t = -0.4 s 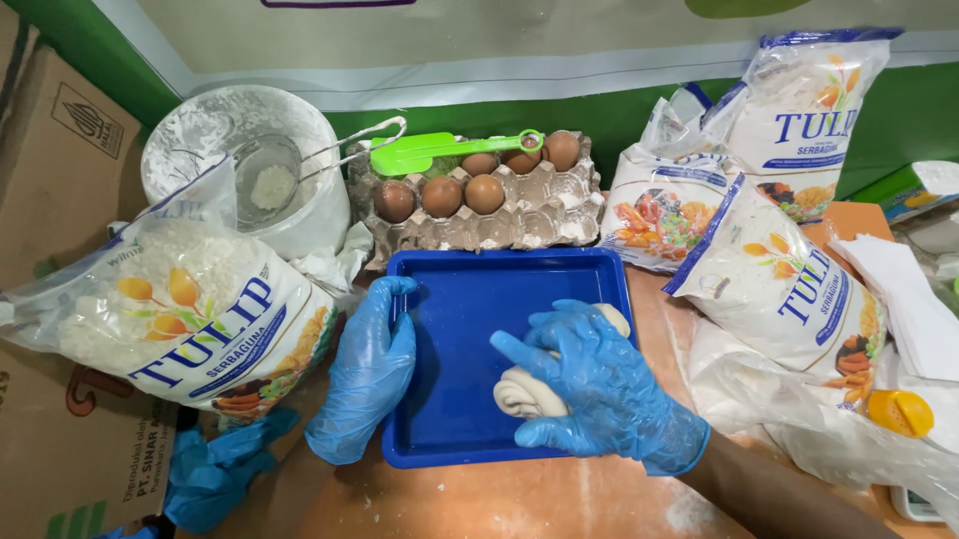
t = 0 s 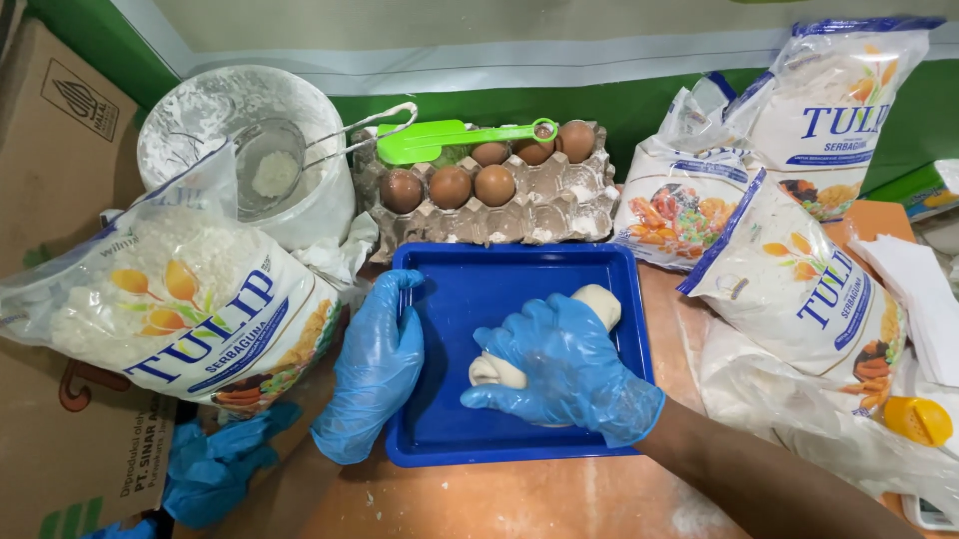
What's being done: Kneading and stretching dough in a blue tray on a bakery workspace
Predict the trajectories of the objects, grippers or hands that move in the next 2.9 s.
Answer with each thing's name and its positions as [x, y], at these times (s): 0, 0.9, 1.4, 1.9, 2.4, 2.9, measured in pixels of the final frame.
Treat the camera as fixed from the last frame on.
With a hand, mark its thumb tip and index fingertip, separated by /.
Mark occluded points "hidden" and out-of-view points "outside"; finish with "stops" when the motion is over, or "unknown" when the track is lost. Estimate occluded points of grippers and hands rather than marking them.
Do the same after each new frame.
white dough lump: [542, 350] [542, 347] [571, 380] [542, 353] [592, 347] [537, 366]
left hand: [406, 310]/[421, 273] [406, 309]/[423, 275] [405, 316]/[424, 282] [413, 320]/[441, 302] stops
right hand: [464, 402]/[500, 355] [505, 383]/[489, 342] [520, 482]/[522, 378] [476, 378]/[492, 333] [584, 312]/[539, 281] [498, 423]/[498, 332]

